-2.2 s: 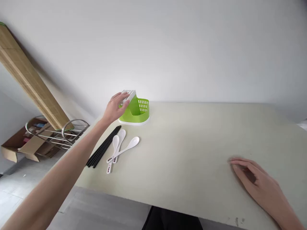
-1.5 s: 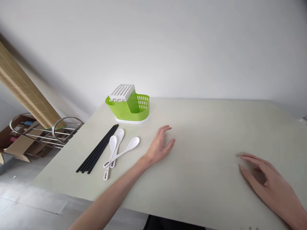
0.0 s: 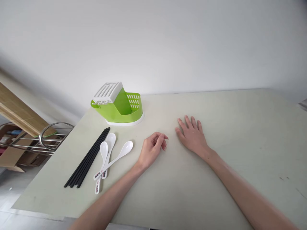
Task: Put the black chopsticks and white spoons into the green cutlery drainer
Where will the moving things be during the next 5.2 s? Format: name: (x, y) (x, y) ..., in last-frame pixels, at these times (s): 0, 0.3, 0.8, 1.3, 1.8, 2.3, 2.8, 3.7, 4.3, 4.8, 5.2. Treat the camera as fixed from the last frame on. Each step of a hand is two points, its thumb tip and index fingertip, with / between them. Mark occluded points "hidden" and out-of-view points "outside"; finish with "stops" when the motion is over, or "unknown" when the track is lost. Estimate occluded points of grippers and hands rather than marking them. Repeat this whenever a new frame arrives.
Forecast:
green cutlery drainer: (118, 107) (118, 107) (118, 107) (118, 107) (118, 107) (118, 107) (118, 107) (118, 107) (117, 110) (152, 104) (179, 103)
left hand: (165, 134)/(167, 141) (165, 133)/(166, 143) (164, 133)/(163, 146) (163, 133)/(162, 146) (162, 144)/(150, 149) (158, 143)/(148, 148) (156, 143)/(145, 149) (162, 154)/(156, 158) (161, 152)/(155, 155) (161, 150)/(154, 152) (162, 149)/(154, 152)

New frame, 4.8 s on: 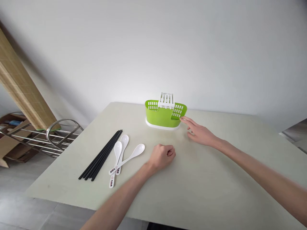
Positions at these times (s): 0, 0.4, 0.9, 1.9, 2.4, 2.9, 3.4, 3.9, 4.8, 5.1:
green cutlery drainer: (166, 114) (188, 116) (194, 118) stops
pair of black chopsticks: (99, 155) (99, 155) (99, 155) (99, 155) (100, 157) (106, 150) (100, 142) (159, 159) (172, 154) (163, 160)
pair of black chopsticks: (102, 155) (102, 155) (102, 155) (102, 155) (102, 158) (107, 151) (101, 143) (159, 159) (174, 155) (168, 159)
pair of black chopsticks: (105, 156) (105, 156) (105, 156) (105, 156) (103, 159) (107, 153) (101, 145) (161, 161) (176, 157) (175, 160)
left hand: (171, 153)/(165, 154) (172, 153)/(165, 154) (170, 157)/(167, 158) (101, 166)/(95, 155) (99, 175)/(97, 165) (95, 177)/(95, 166) (97, 161)/(98, 159) (146, 184)/(150, 174) (173, 172)/(167, 162) (133, 162)/(125, 153)
right hand: (190, 132)/(180, 119) (217, 138)/(206, 121) (217, 139)/(212, 122) (243, 181)/(238, 168) (244, 182)/(238, 169) (244, 183)/(238, 170) (244, 182)/(237, 169) (245, 182)/(238, 169) stops

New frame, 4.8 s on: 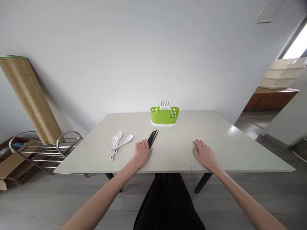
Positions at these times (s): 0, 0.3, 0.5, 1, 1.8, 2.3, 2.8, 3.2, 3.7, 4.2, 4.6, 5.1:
bunch of white spoons: (118, 143) (118, 143) (118, 143) (120, 140) (130, 133) (169, 135) (173, 135) (177, 137) (176, 138) (172, 141) stops
pair of black chopsticks: (151, 139) (145, 144) stops
left hand: (150, 148)/(147, 144) (122, 140)/(118, 138) (113, 146)/(106, 145) (122, 142)/(113, 144) (130, 138)/(126, 142) (166, 141)/(161, 142) (171, 140)/(165, 141) (175, 141)/(170, 141) (176, 144)/(168, 141) (144, 128)/(143, 132) (139, 131)/(138, 135) (141, 129)/(139, 134)
right hand: (195, 147)/(193, 142) (195, 147)/(193, 142) (195, 147)/(193, 142) (195, 148)/(193, 143) (195, 147)/(193, 143) (194, 146)/(192, 141) (195, 145)/(193, 140) (195, 145)/(193, 140) (196, 145)/(193, 140) (196, 146)/(193, 141) (194, 145)/(193, 140) (176, 120)/(175, 112)

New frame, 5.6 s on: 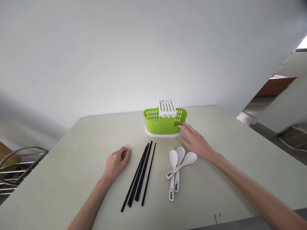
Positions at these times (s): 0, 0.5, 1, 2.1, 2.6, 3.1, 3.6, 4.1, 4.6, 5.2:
pair of black chopsticks: (135, 177) (135, 177) (135, 177) (119, 166) (116, 156) (115, 131) (121, 138) (118, 135) (149, 101) (155, 108)
left hand: (130, 151)/(128, 157) (132, 151)/(129, 157) (140, 157)/(132, 161) (126, 156)/(125, 157) (114, 160)/(113, 165) (117, 131)/(114, 128) (124, 138)/(121, 136) (123, 134)/(119, 134) (154, 101)/(149, 101) (158, 111)/(154, 109)
right hand: (182, 135)/(176, 127) (186, 140)/(181, 130) (196, 132)/(195, 128) (195, 135)/(194, 133) (194, 137)/(192, 134) (193, 137)/(190, 135) (193, 138)/(191, 135) (193, 139)/(191, 136) (192, 138)/(189, 136) (191, 137)/(188, 135)

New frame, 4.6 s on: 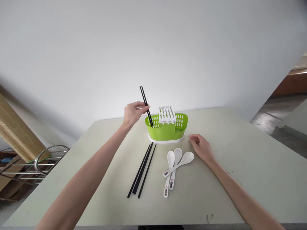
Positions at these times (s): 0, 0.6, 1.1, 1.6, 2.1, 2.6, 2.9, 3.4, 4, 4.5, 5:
pair of black chopsticks: (146, 106) (155, 112) (157, 112) stops
pair of black chopsticks: (141, 169) (141, 169) (141, 169) (141, 169) (141, 169) (132, 170) (117, 167) (118, 152) (112, 142) (112, 144) (111, 147)
left hand: (151, 106)/(148, 106) (158, 114)/(155, 113) (157, 112)/(155, 111) (139, 125)/(138, 127) (148, 156)/(143, 157) (142, 156)/(138, 158) (125, 159)/(123, 163) (121, 151)/(122, 155) (114, 140)/(112, 139) (115, 144)/(113, 143) (115, 146)/(115, 144)

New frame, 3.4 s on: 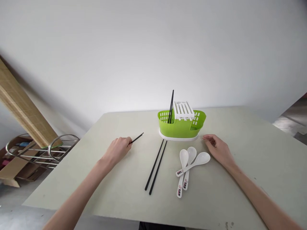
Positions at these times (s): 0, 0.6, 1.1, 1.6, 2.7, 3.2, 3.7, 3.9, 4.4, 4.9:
pair of black chopsticks: (129, 144) (125, 133) (125, 136) (124, 138) (129, 139) (124, 139) (128, 139) (127, 137) (155, 93) (167, 106)
left hand: (131, 144)/(131, 147) (127, 132)/(123, 131) (128, 136)/(125, 134) (128, 138)/(127, 135) (135, 140)/(132, 137) (129, 138)/(127, 135) (134, 140)/(131, 136) (132, 137)/(129, 134) (159, 90)/(154, 90) (169, 106)/(164, 102)

